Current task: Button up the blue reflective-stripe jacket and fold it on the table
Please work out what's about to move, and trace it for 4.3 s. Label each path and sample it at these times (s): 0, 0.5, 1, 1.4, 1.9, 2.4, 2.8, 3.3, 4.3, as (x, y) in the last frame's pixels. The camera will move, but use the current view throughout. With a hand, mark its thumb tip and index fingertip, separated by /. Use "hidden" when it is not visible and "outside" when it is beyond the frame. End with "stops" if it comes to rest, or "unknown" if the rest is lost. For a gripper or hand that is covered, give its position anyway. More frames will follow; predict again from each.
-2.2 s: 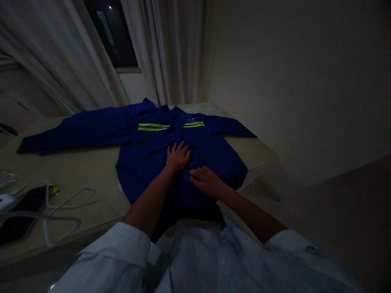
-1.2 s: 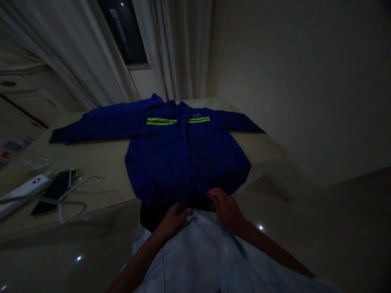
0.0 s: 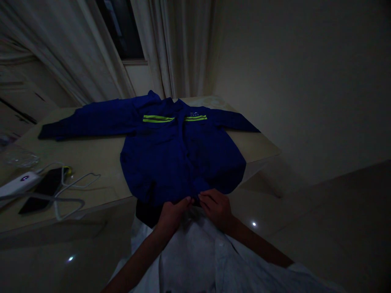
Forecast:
left hand: (192, 198)/(190, 201) (193, 198)/(192, 200) (194, 198)/(190, 206) (192, 199)/(186, 215) (190, 203)/(180, 216) unknown
right hand: (201, 199)/(196, 199) (200, 198)/(197, 200) (197, 197)/(195, 198) (196, 200)/(195, 202) (193, 201)/(192, 200) (193, 199)/(191, 200) (192, 199)/(193, 198) (192, 197)/(193, 198) (189, 206)/(190, 198)

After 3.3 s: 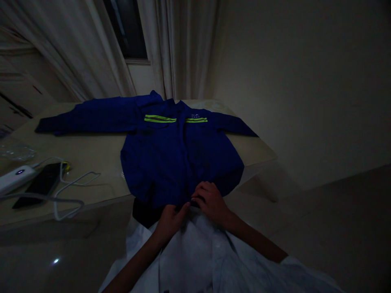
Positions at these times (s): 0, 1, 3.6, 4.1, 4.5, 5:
right hand: (191, 197)/(192, 198) (188, 206)/(189, 198) (182, 112)/(181, 109) (214, 120)/(216, 117) (203, 117)/(204, 118) (178, 116)/(176, 116)

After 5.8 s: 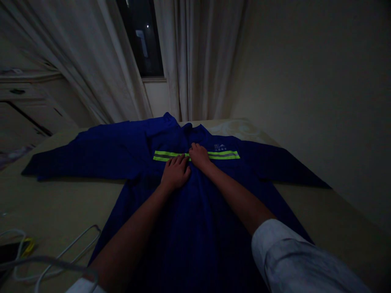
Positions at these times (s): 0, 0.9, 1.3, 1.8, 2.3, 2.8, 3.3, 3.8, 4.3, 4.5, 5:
blue reflective-stripe jacket: (195, 203) (196, 208) (202, 228) (203, 231) (205, 241) (206, 247) (205, 250) (203, 259) (196, 210) (198, 206) (199, 194)
left hand: (189, 167)/(189, 157) (187, 166)/(187, 161) (194, 192)/(199, 180) outside outside outside outside outside (197, 181)/(195, 168) (190, 141)/(190, 133) (189, 130)/(186, 129)
right hand: (191, 152)/(189, 152) (193, 156)/(194, 148) outside outside outside outside outside outside (289, 171)/(298, 164) (280, 173)/(287, 165) (280, 174)/(285, 168)

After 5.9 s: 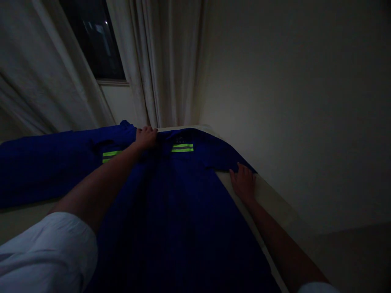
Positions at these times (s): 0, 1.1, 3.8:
blue reflective-stripe jacket: (165, 203) (157, 210) (151, 214)
left hand: (162, 142)/(159, 130) (122, 187)/(121, 176) (101, 149)/(96, 147)
right hand: (232, 170)/(237, 163) (216, 141)/(213, 132) (196, 158)/(194, 146)

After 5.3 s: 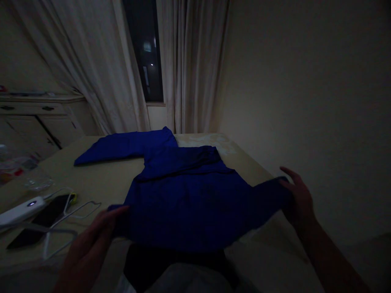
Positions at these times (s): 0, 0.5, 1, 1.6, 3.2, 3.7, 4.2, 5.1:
blue reflective-stripe jacket: (186, 199) (182, 165) (216, 179) (230, 152) (224, 139) stops
blue reflective-stripe jacket with flap pockets: (128, 146) (128, 146) (128, 146) (128, 146) (184, 185) (183, 148) (182, 191) (189, 190)
left hand: (119, 207)/(128, 196) (136, 172)/(127, 167) (183, 271)/(195, 254) (167, 182)/(169, 182) unknown
right hand: (277, 178)/(278, 167) (207, 174)/(207, 165) (238, 159)/(235, 154) (216, 160)/(215, 157) (218, 168)/(220, 162) (220, 136)/(219, 135) (237, 163)/(234, 162) unknown

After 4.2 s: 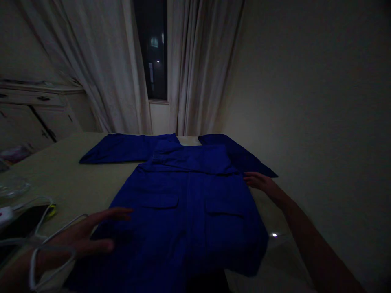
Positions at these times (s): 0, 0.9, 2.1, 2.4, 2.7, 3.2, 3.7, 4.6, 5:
blue reflective-stripe jacket with flap pockets: (183, 208) (190, 204) (193, 200) (192, 196) (189, 200) (189, 202) (191, 208) (186, 209) (188, 211)
left hand: (118, 236)/(127, 215) (161, 213)/(159, 208) (173, 150)/(170, 153) (181, 131)/(182, 132) (186, 154)/(186, 153) (185, 158)/(185, 155) (186, 167)/(189, 166) (182, 180)/(189, 176) (189, 180)/(191, 173)

